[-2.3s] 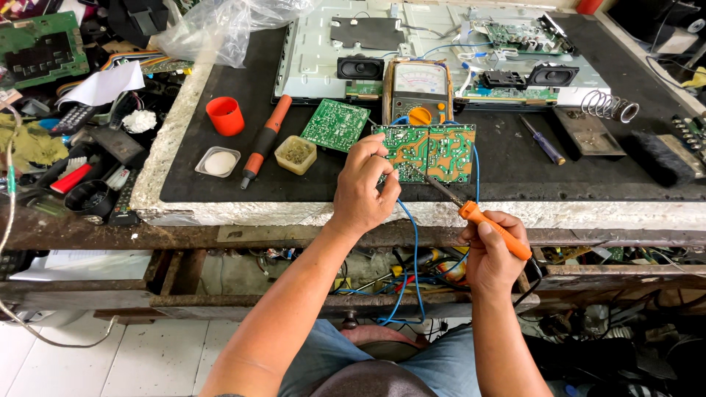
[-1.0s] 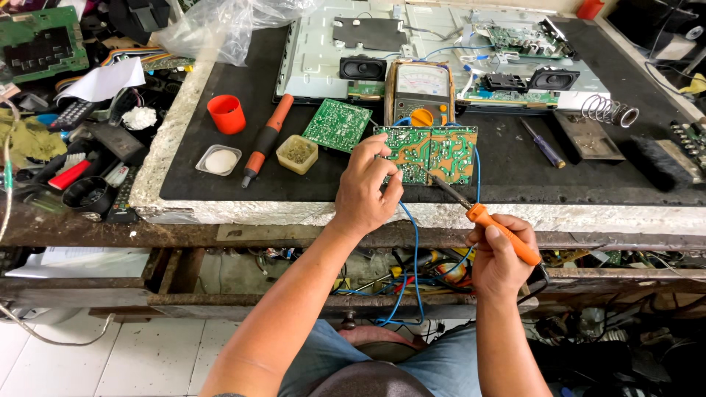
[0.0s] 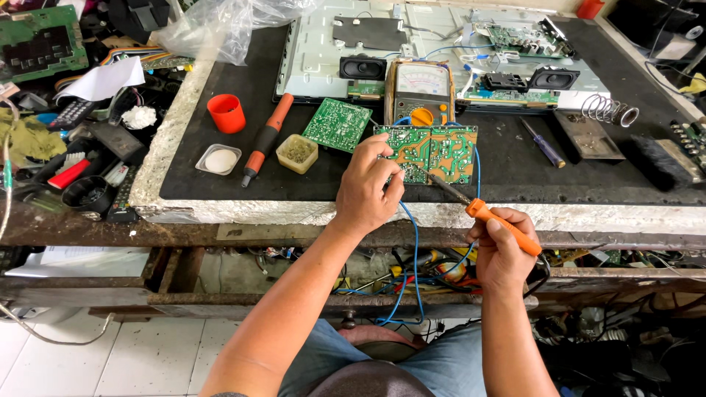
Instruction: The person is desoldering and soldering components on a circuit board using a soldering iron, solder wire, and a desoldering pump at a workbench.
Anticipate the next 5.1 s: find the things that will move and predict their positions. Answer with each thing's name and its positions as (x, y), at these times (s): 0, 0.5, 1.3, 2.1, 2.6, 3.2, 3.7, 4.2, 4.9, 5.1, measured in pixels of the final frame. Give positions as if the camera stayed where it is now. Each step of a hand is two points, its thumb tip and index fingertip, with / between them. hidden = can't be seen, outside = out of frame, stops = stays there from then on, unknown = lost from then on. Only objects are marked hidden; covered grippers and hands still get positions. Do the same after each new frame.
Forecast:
left hand: (400, 170)/(391, 179) (400, 169)/(392, 177) (399, 170)/(391, 179) (399, 170)/(391, 177) (397, 169)/(389, 177) (399, 167)/(391, 174) (407, 161)/(399, 169) stops
right hand: (492, 225)/(496, 215) (498, 219)/(501, 210) (500, 225)/(504, 215) (492, 225)/(499, 216) (497, 225)/(504, 216) (504, 224)/(510, 215) (499, 222)/(503, 214) stops

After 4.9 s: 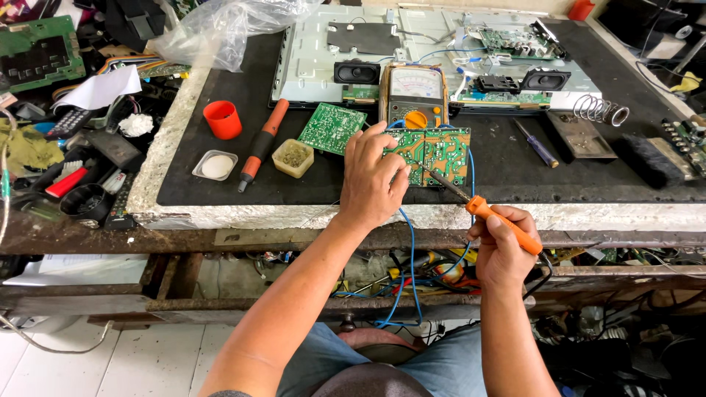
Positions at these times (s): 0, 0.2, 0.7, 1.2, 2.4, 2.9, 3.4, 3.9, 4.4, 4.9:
orange-handled soldering iron: (483, 211) (483, 211) (483, 209) (484, 210) (486, 207) (485, 208) (492, 205) stops
left hand: (405, 166)/(398, 174) (406, 166)/(397, 172) (407, 165)/(397, 173) (408, 166)/(399, 173) (286, 154)/(284, 155) (417, 136)/(410, 137) (417, 143)/(410, 145) stops
right hand: (493, 222)/(497, 214) (493, 222)/(497, 214) (493, 220)/(496, 212) (493, 222)/(496, 213) (494, 218)/(499, 210) (492, 220)/(498, 212) (496, 219)/(508, 212) stops

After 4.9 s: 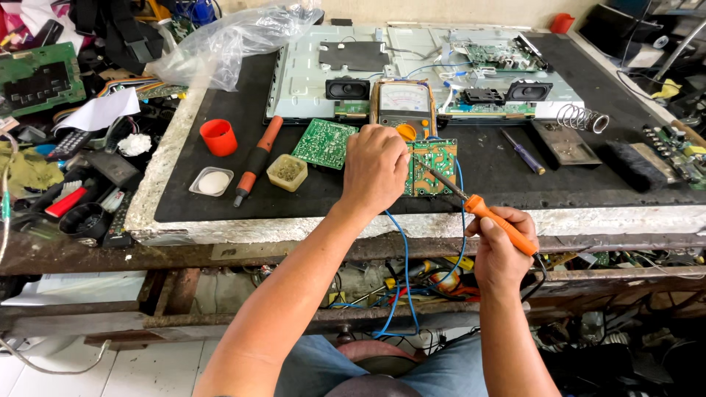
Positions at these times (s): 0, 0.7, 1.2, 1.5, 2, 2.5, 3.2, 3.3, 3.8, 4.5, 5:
orange-handled soldering iron: (481, 210) (481, 207) (482, 206) (486, 208) (485, 207) (485, 207) (486, 205) (485, 206) (508, 227) (482, 236) (473, 237)
thin solder wire: hidden hidden hidden hidden hidden hidden hidden hidden hidden (383, 200) (373, 215)
left hand: (403, 155)/(400, 159) (402, 157)/(401, 160) (404, 158)/(402, 161) (402, 157)/(400, 161) (403, 160)/(399, 163) (406, 160)/(402, 166) (406, 160)/(402, 167) (406, 160)/(401, 165) (364, 183)/(361, 189) (384, 197)/(381, 202) (371, 216)/(367, 222)
right hand: (486, 222)/(497, 216) (488, 218)/(498, 212) (488, 218)/(499, 213) (493, 220)/(502, 213) (491, 220)/(501, 213) (491, 220)/(502, 213) (490, 216)/(502, 210) (490, 216)/(502, 210) (516, 240)/(524, 231) (486, 248)/(497, 240) (477, 250)/(487, 240)

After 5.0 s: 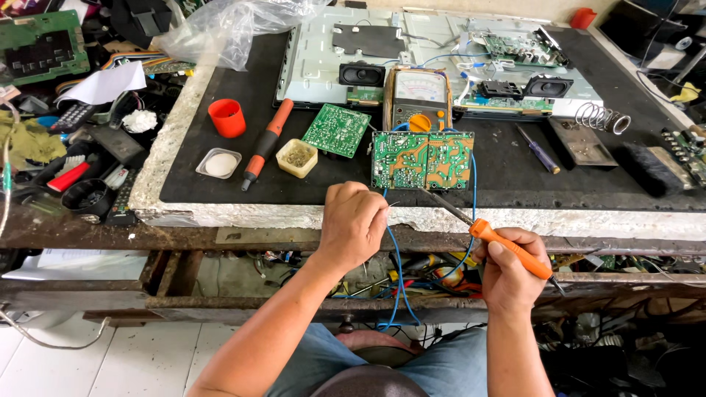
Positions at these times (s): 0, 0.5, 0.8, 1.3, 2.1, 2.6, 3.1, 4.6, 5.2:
orange-handled soldering iron: (488, 234) (482, 229) (468, 215) (456, 201) (452, 200) (459, 194) (465, 182) outside outside
thin solder wire: (389, 206) (358, 207) (362, 174) (368, 179) (367, 179) (368, 180) (369, 179) (378, 244) hidden
left hand: (387, 207)/(382, 213) (365, 177)/(359, 183) (367, 154)/(360, 159) (371, 161)/(366, 165) (373, 164)/(367, 167) (373, 166)/(369, 168) (373, 165)/(370, 168) (386, 220)/(386, 227) (338, 276)/(329, 275)
right hand: (491, 247)/(502, 237) (488, 242)/(498, 234) (474, 227)/(485, 220) (458, 212)/(471, 203) (455, 213)/(467, 202) (466, 204)/(475, 196) (475, 188)/(482, 180) outside (702, 125)/outside

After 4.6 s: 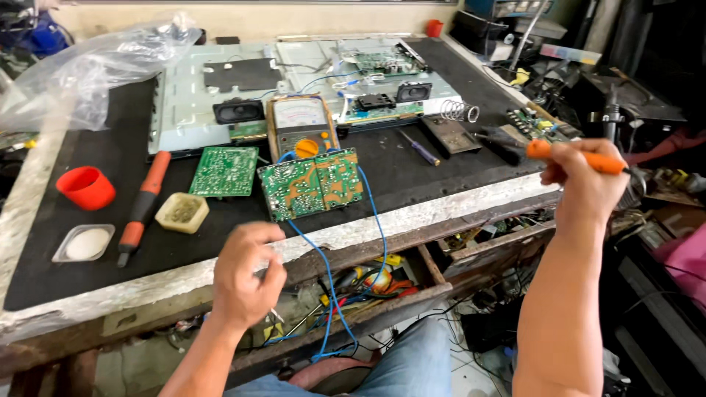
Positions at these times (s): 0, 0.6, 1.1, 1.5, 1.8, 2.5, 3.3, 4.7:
orange-handled soldering iron: (548, 151) (512, 114) (469, 129) (469, 129) (469, 129) (469, 129) (469, 129) hidden
red and black desoldering pump: (143, 206) (143, 206) (143, 206) (143, 206) (132, 197) (117, 205) stops
left hand: (273, 254)/(275, 261) (255, 321)/(247, 322) (192, 290)/(194, 298) (202, 218)/(148, 182) (188, 210)/(151, 180) (249, 349)/(255, 335) (262, 370)/(246, 342) (285, 331)/(294, 337)
right hand: (554, 146)/(567, 154) (511, 106)/(526, 106) (484, 138)/(478, 123) (435, 156)/(444, 146) (431, 165)/(441, 155) (368, 288)/(379, 298) (474, 373)/(470, 370) (484, 373)/(488, 376)

